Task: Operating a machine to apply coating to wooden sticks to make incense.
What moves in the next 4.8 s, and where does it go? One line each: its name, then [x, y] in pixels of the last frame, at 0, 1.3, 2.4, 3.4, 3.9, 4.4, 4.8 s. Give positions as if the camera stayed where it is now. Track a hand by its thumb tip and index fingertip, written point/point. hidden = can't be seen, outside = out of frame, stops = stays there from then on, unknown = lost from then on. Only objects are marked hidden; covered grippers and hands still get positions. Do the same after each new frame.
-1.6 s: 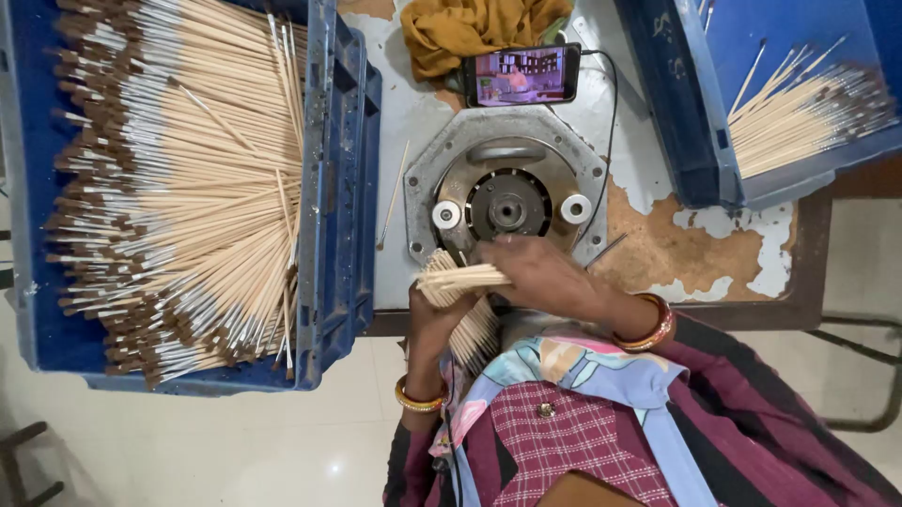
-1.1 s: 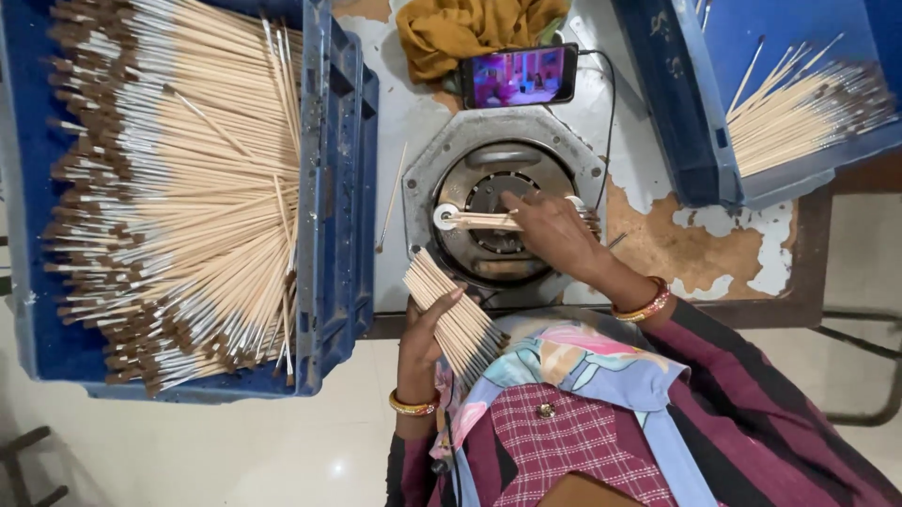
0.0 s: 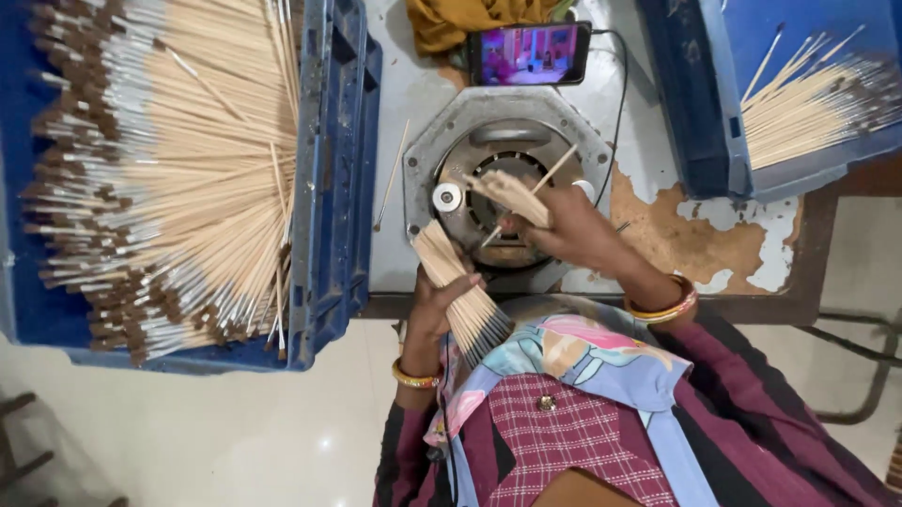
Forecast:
large bundle of wooden brush sticks: [459, 293] [452, 301] [445, 314] [442, 297] [455, 304] [447, 307] [459, 296]
small bunch of wooden brush sticks: [528, 206] [817, 92] hidden hidden hidden hidden hidden
small bunch of wooden brush sticks: hidden hidden [599, 204] [529, 196] [497, 259] [517, 201] [496, 268]
left hand: [474, 279]/[460, 253] [454, 271]/[452, 261] [432, 276]/[437, 272] [447, 270]/[444, 261] [471, 284]/[459, 268] [440, 286]/[433, 270] [480, 282]/[468, 257]
right hand: [518, 228]/[515, 204] [774, 101]/[780, 87] [595, 186]/[590, 188] [542, 205]/[537, 195] [493, 256]/[491, 245] [530, 205]/[518, 187] [509, 267]/[496, 249]

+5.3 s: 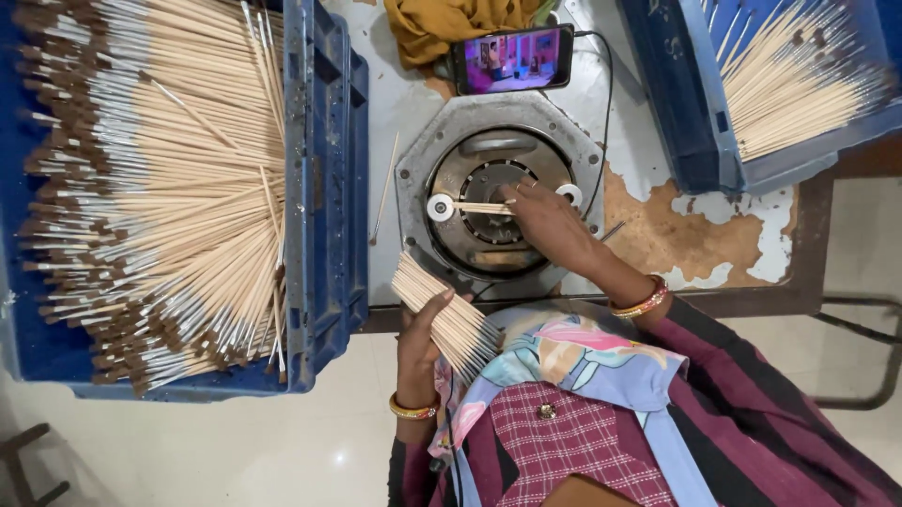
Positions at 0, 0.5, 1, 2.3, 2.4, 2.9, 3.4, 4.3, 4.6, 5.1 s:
large bundle of wooden brush sticks: [445, 315] [450, 295] [451, 308] [450, 309] [450, 314] [449, 295] [453, 309] [451, 307] [442, 286] [449, 308]
small bunch of wooden brush sticks: [510, 208] [528, 195] [490, 258] [515, 208] [511, 211] [533, 205] [501, 248] [496, 256] [523, 200] [497, 247]
left hand: [447, 291]/[442, 279] [460, 275]/[452, 266] [468, 288]/[459, 269] [446, 284]/[445, 275] [450, 292]/[446, 281] [466, 279]/[457, 272] [468, 290]/[457, 271] [469, 290]/[458, 273] [453, 272]/[447, 267] [465, 292]/[452, 273]
right hand: [519, 207]/[505, 186] [534, 216]/[519, 192] [494, 257]/[480, 235] [525, 210]/[513, 191] [521, 212]/[507, 195] [536, 223]/[525, 201] [496, 250]/[481, 233] [490, 269]/[477, 233] [535, 214]/[521, 189] [498, 255]/[472, 222]

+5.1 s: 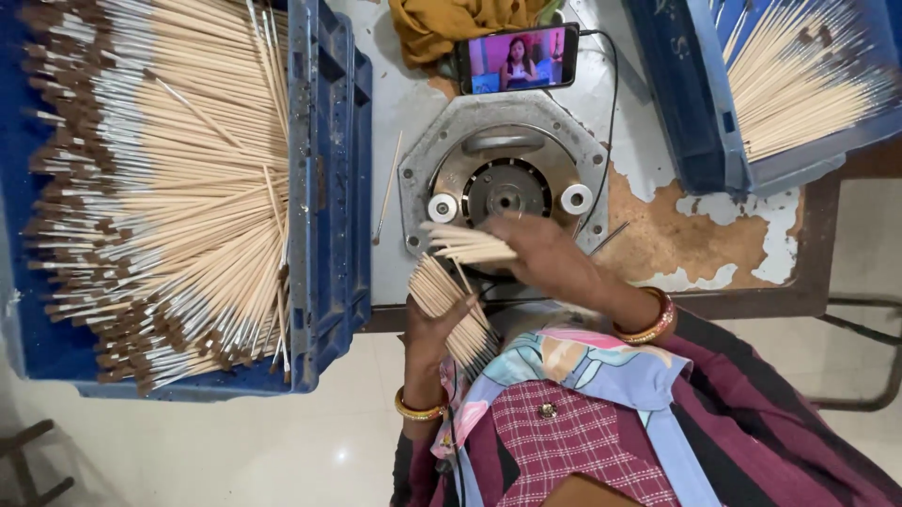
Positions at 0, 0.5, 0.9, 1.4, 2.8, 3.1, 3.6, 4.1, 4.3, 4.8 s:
small bunch of wooden brush sticks: [502, 251] [516, 213] [491, 276] [512, 212] [545, 212] [508, 203] [533, 242] [510, 208] [493, 280] [510, 211]
left hand: [469, 295]/[456, 276] [444, 282]/[442, 276] [477, 300]/[465, 280] [448, 292]/[444, 281] [471, 286]/[464, 274] [445, 289]/[443, 277] [472, 288]/[467, 270] [455, 295]/[451, 284] [477, 303]/[469, 278] [447, 294]/[444, 281]
right hand: [502, 259]/[477, 225] [526, 210]/[512, 191] [503, 275]/[485, 254] [526, 215]/[510, 195] [532, 235]/[525, 222] [523, 207]/[510, 189] [531, 256]/[513, 238] [512, 219]/[492, 196] [505, 281]/[492, 262] [521, 206]/[508, 190]

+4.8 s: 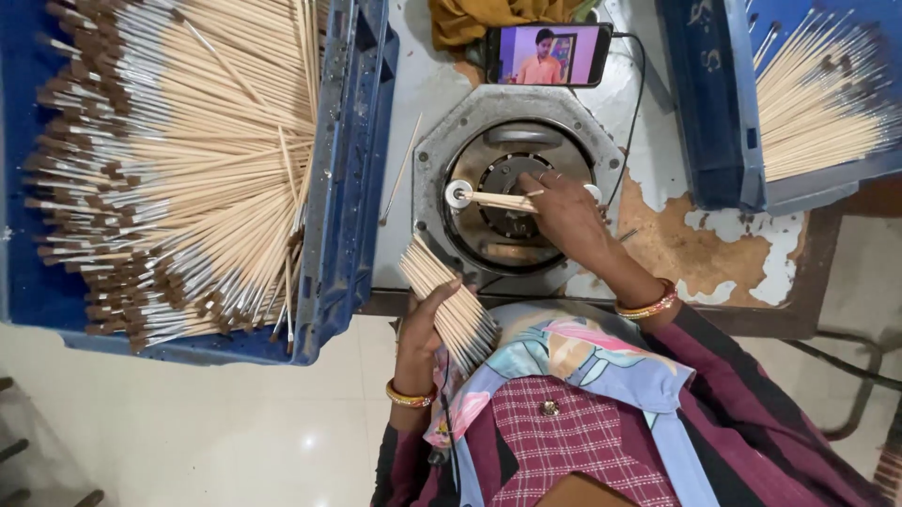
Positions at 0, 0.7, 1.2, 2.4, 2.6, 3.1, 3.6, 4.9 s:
large bundle of wooden brush sticks: [450, 303] [448, 300] [468, 299] [455, 301] [453, 298] [462, 291] stops
small bunch of wooden brush sticks: [527, 204] [531, 206] [522, 267] [535, 206] [531, 212] [544, 202] [510, 271] [552, 199]
left hand: [453, 282]/[451, 269] [448, 272]/[450, 264] [488, 289]/[482, 269] [453, 275]/[454, 269] [469, 286]/[461, 270] [467, 267]/[466, 260] [488, 289]/[479, 265] [465, 271]/[466, 267]
right hand: [539, 201]/[528, 183] [543, 208]/[533, 185] [535, 273]/[523, 259] [542, 209]/[532, 188] [533, 226]/[521, 197] [551, 202]/[539, 173] [509, 266]/[504, 249] [562, 203]/[548, 177]

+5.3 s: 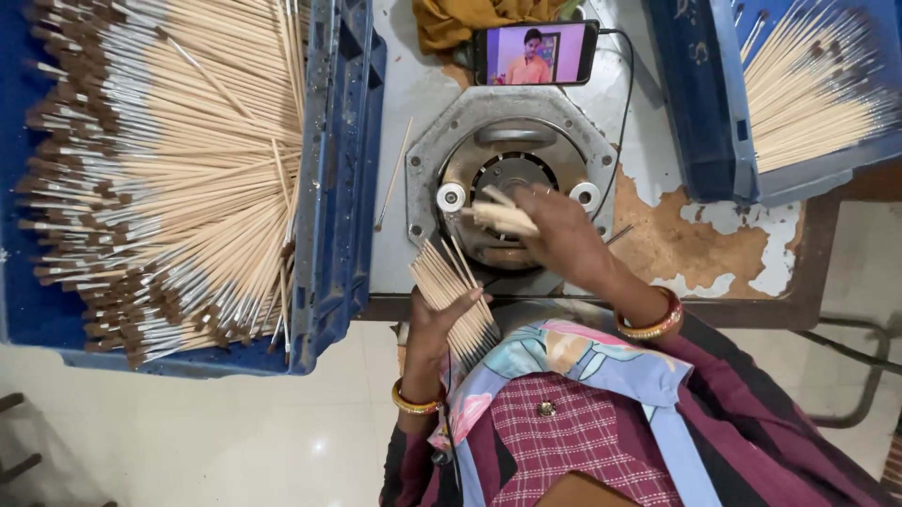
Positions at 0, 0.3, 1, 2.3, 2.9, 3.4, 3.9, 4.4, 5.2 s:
large bundle of wooden brush sticks: [455, 303] [457, 291] [461, 293] [458, 298] [471, 289] [474, 294] [469, 298] [392, 315] [188, 215]
small bunch of wooden brush sticks: [521, 221] [558, 227] [512, 269] [531, 207] [541, 220] [535, 230] [551, 275] hidden hidden
left hand: [477, 293]/[470, 277] [477, 280]/[474, 265] [483, 288]/[478, 267] [472, 286]/[463, 270] [492, 284]/[481, 263] [502, 292]/[488, 270] [484, 293]/[469, 259] [426, 311]/[408, 274] [214, 214]/[172, 119]
right hand: [521, 235]/[509, 207] [546, 243]/[524, 223] [522, 277]/[503, 254] [537, 207]/[527, 184] [511, 234]/[520, 232] [508, 249]/[515, 242] [532, 305]/[532, 293] [727, 125]/[722, 116] [763, 135]/[764, 129]

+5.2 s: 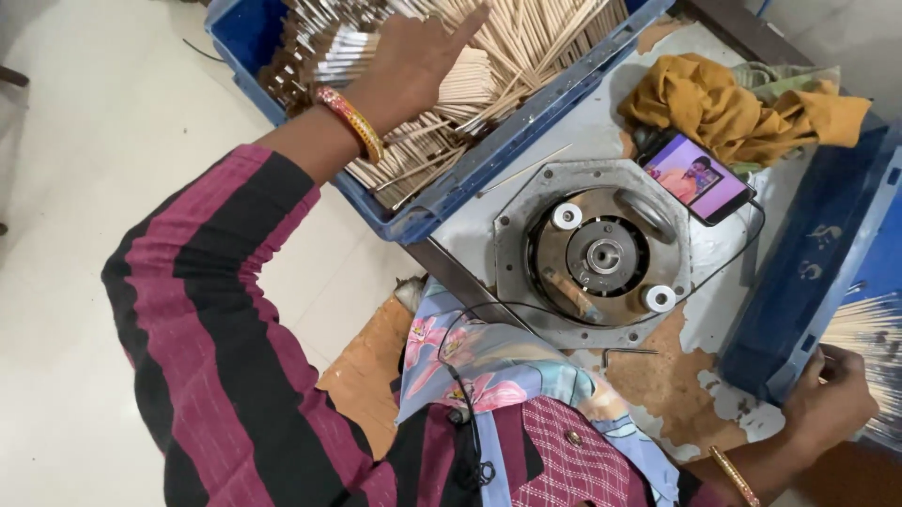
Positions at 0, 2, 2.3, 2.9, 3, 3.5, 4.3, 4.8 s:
large bundle of wooden brush sticks: [406, 73] [348, 2] [378, 26] outside [293, 3] [584, 240] [517, 315] [507, 274]
left hand: [420, 89]/[470, 5] [421, 16]/outside outside outside outside [563, 183]/[561, 163] [541, 319]/[551, 276] [532, 264]/[530, 246]
right hand: [816, 369]/[820, 365] [803, 362]/[804, 358] [800, 366]/[805, 367] [790, 356]/[798, 355] [785, 354]/[792, 353] [731, 298]/[687, 243] [523, 254]/[525, 240] [682, 267]/[674, 270]

